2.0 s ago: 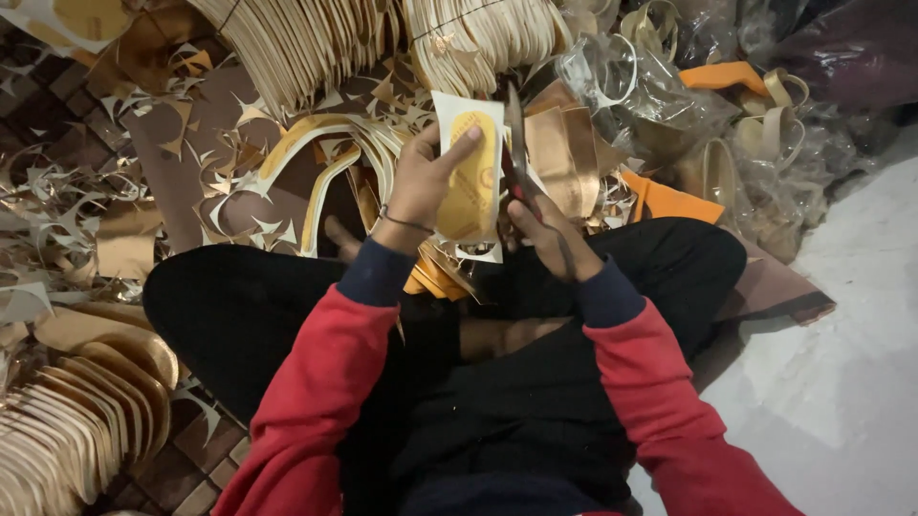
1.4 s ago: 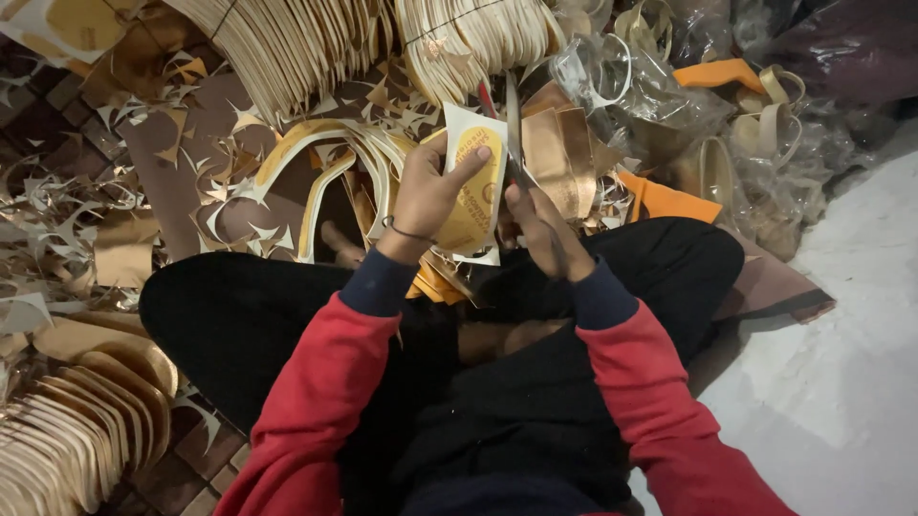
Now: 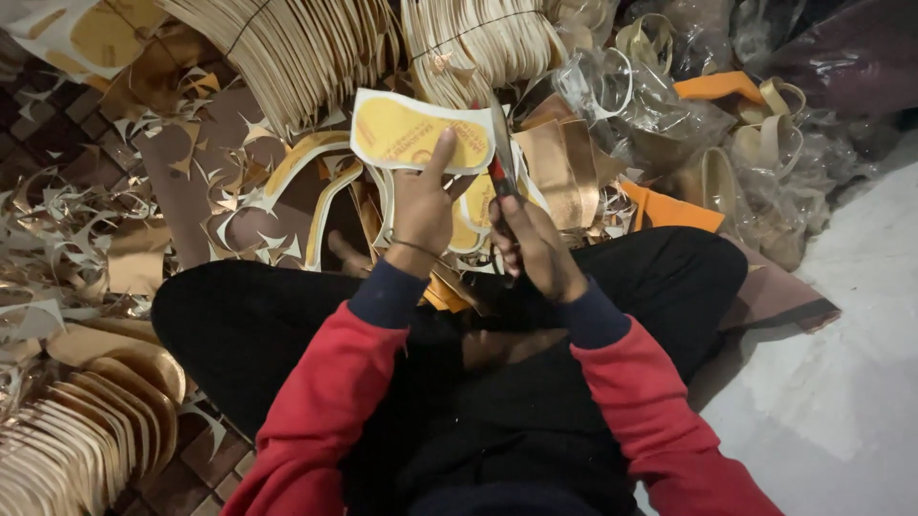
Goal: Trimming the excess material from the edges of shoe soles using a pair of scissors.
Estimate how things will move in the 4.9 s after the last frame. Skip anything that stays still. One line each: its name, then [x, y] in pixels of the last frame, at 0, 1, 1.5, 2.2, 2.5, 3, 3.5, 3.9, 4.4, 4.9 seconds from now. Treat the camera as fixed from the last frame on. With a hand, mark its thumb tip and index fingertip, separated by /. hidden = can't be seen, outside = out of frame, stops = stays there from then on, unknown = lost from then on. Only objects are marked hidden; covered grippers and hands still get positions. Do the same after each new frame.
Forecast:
red-bladed scissors: [502, 179] [522, 183] [514, 203] [510, 190] [516, 192] [516, 185] [505, 182] [519, 186] [572, 166] [587, 159]
yellow and white shoe sole: [422, 135] [457, 139] [456, 170] [467, 195] [461, 206] [422, 150] [431, 151] [442, 157] [472, 177] [460, 178]
yellow and white shoe sole: [559, 172] [559, 172] [559, 172] [559, 172] [559, 172] [559, 172] [559, 172] [559, 172] [548, 160] [555, 144]
left hand: [451, 130]/[446, 124] [486, 158]/[480, 148] [459, 134]/[452, 144] [496, 164]/[479, 166] [495, 180]/[477, 176] [447, 149]/[456, 132] [445, 137]/[445, 134] [471, 150]/[459, 136] [488, 190]/[447, 186] [487, 155]/[463, 133]
right hand: [506, 196]/[490, 222] [527, 201]/[509, 232] [506, 226]/[488, 209] [513, 198]/[486, 219] [529, 193]/[506, 234] [523, 212]/[510, 228] [514, 197]/[501, 230] [526, 197]/[517, 232] [551, 173]/[575, 177] [562, 168]/[579, 164]

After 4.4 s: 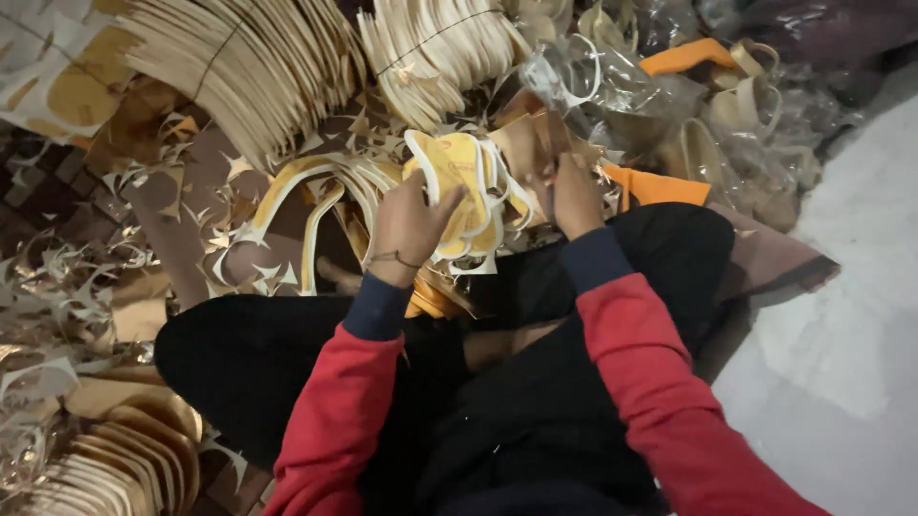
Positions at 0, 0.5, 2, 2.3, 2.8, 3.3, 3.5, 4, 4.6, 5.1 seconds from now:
red-bladed scissors: [551, 158] [564, 148] [482, 190] [512, 168] [581, 138] [518, 157] [506, 169] [487, 192] [491, 190] [499, 182]
yellow and white shoe sole: [449, 183] [424, 197] stops
yellow and white shoe sole: [525, 155] [529, 139] [533, 344] [533, 344] [546, 304] [466, 173] [458, 203] [437, 188] [432, 200] [400, 194]
left hand: [467, 193]/[428, 195] [459, 161]/[433, 141] [561, 334]/[586, 260] [562, 286]/[553, 276] [537, 338]/[555, 252] [493, 194]/[468, 170] [472, 173]/[465, 162] [444, 154]/[441, 154] [447, 163]/[443, 157] [422, 168]/[436, 172]
right hand: [530, 167]/[555, 168] [541, 160]/[558, 154] [488, 212]/[488, 211] [509, 204]/[516, 204] [555, 144]/[559, 149] [502, 184]/[502, 172] [492, 195]/[495, 206] [482, 213]/[469, 214] [499, 190]/[491, 227] [500, 208]/[498, 227]

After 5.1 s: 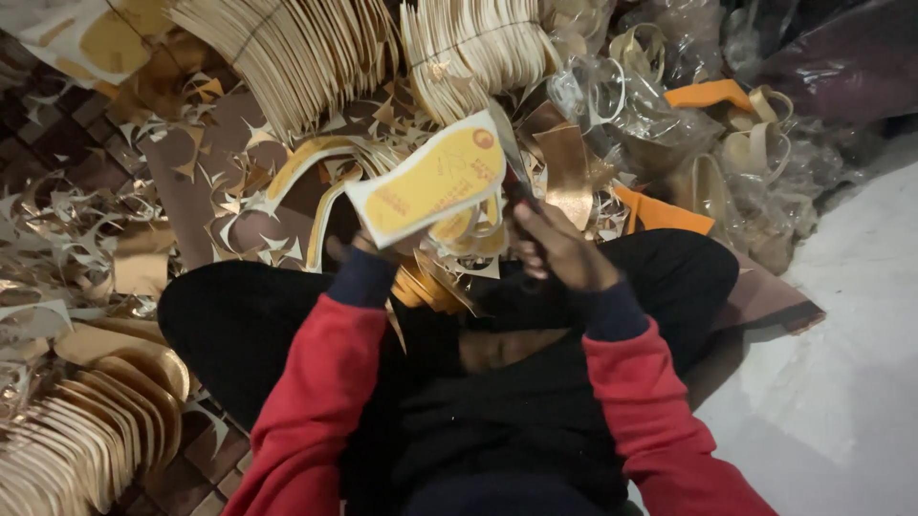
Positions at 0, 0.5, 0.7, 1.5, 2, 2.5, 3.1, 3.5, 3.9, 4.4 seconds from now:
red-bladed scissors: [519, 183] [488, 184] [485, 172] [514, 181] [503, 186] [499, 180] [532, 176] [585, 140] [524, 168] [493, 182]
yellow and white shoe sole: [429, 181] [411, 149] [421, 155] [445, 154] [452, 180] [465, 195] [456, 218] [482, 187] [410, 118] [415, 137]
left hand: [451, 160]/[460, 165] [430, 143]/[438, 129] [435, 146]/[432, 134] [477, 161]/[465, 142] [449, 123]/[449, 138] [481, 147]/[474, 152] [493, 190]/[479, 194] [473, 166]/[460, 130] [459, 122]/[451, 98] [468, 132]/[441, 124]
right hand: [518, 208]/[512, 226] [479, 204]/[479, 224] [481, 197]/[458, 216] [525, 191]/[523, 225] [502, 204]/[494, 204] [496, 186]/[465, 177] [550, 180]/[531, 211] [596, 146]/[556, 162] [517, 194]/[502, 189] [483, 203]/[469, 200]

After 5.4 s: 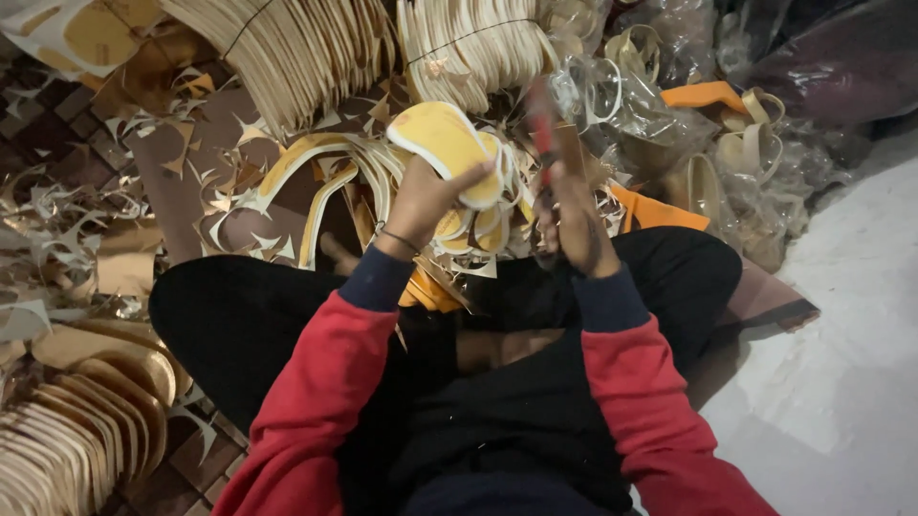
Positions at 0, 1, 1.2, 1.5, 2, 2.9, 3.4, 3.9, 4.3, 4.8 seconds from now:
red-bladed scissors: [546, 158] [587, 168] [638, 164] [611, 167] [506, 199] [526, 193] [501, 183] [501, 177] [512, 176] [535, 173]
yellow and white shoe sole: [446, 152] [483, 191] [483, 191] [483, 191] [483, 191] [483, 191] [483, 191] [483, 191] [483, 191] hidden
yellow and white shoe sole: [569, 155] [549, 176] [542, 160] [506, 163] [451, 184] [457, 207] [424, 158] [442, 155] [455, 149] [460, 153]
left hand: [498, 163]/[475, 152] [475, 165]/[454, 162] [459, 135]/[488, 167] [505, 199]/[493, 136] [466, 156]/[457, 146] [443, 151]/[465, 167] [463, 138]/[470, 114] [441, 151]/[457, 148] [448, 136]/[448, 136] [466, 153]/[462, 140]
right hand: [558, 163]/[532, 197] [565, 181]/[579, 175] [573, 153]/[598, 162] [543, 174]/[570, 181] [502, 224]/[487, 216] [530, 203]/[525, 235] [489, 210]/[486, 220] [497, 166]/[474, 203] [515, 192]/[496, 220] [537, 180]/[522, 217]

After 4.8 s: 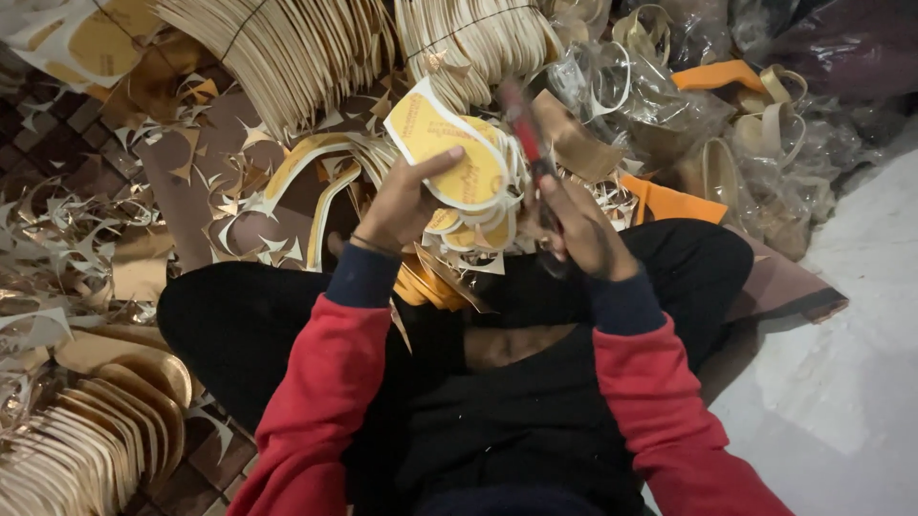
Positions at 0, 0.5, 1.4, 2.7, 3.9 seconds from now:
red-bladed scissors: [536, 165] [507, 189] [513, 189] [492, 178] [559, 148]
yellow and white shoe sole: [446, 148] [460, 179] [453, 213] [417, 113] [461, 155]
left hand: [465, 146]/[461, 133] [444, 123]/[451, 133] [484, 176]/[474, 189] [460, 125]/[439, 117] [505, 175]/[475, 152]
right hand: [539, 172]/[525, 210] [502, 209]/[489, 210] [522, 197]/[513, 229] [485, 211]/[471, 212] [530, 140]/[536, 152]

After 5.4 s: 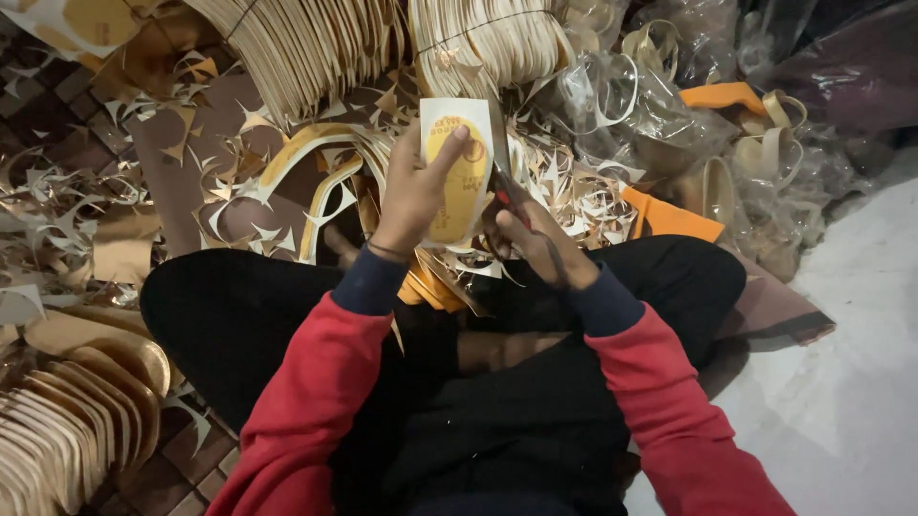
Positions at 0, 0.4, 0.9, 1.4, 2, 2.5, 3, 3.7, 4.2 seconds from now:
red-bladed scissors: [506, 186] [507, 188] [528, 184] [503, 176] [517, 179] [530, 163] [505, 176] [519, 187] [542, 165]
yellow and white shoe sole: [459, 172] [457, 183] [456, 210] [416, 134] [436, 130] [475, 145] [471, 185] [451, 216] [480, 102]
left hand: [466, 124]/[459, 135] [493, 154]/[472, 170] [475, 151]/[482, 170] [441, 116]/[456, 112] [464, 123]/[453, 126] [496, 151]/[485, 145] [481, 140]/[481, 143] [488, 180]/[477, 189] [460, 155]/[447, 102]
right hand: [490, 211]/[471, 219] [513, 194]/[491, 223] [545, 187]/[524, 231] [501, 195]/[484, 212] [530, 190]/[514, 224] [501, 193]/[509, 196] [487, 212]/[480, 178] [532, 196]/[534, 240] [545, 181]/[517, 191]

